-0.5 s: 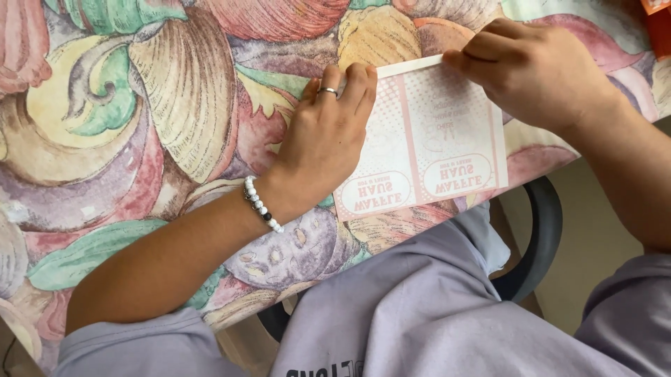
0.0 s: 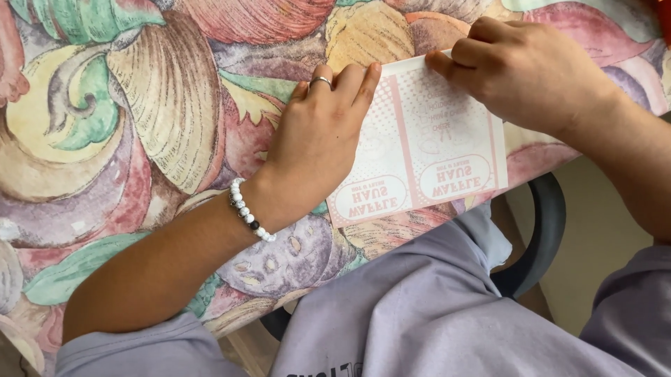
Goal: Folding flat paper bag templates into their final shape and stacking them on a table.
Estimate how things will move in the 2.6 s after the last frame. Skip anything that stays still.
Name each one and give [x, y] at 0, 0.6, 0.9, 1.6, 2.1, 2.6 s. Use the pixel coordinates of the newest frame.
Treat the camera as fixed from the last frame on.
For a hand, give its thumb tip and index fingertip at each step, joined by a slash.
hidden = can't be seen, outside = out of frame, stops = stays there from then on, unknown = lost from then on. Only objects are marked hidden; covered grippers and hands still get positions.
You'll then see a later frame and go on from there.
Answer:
left hand: [340, 111]/[374, 64] [349, 108]/[387, 60] [352, 112]/[393, 60] [353, 105]/[392, 58] [361, 105]/[387, 60] [334, 83]/[382, 61]
right hand: [469, 59]/[435, 58] [463, 61]/[421, 59] [448, 64]/[426, 54] [462, 48]/[486, 64] [483, 40]/[456, 25] [489, 59]/[473, 43]

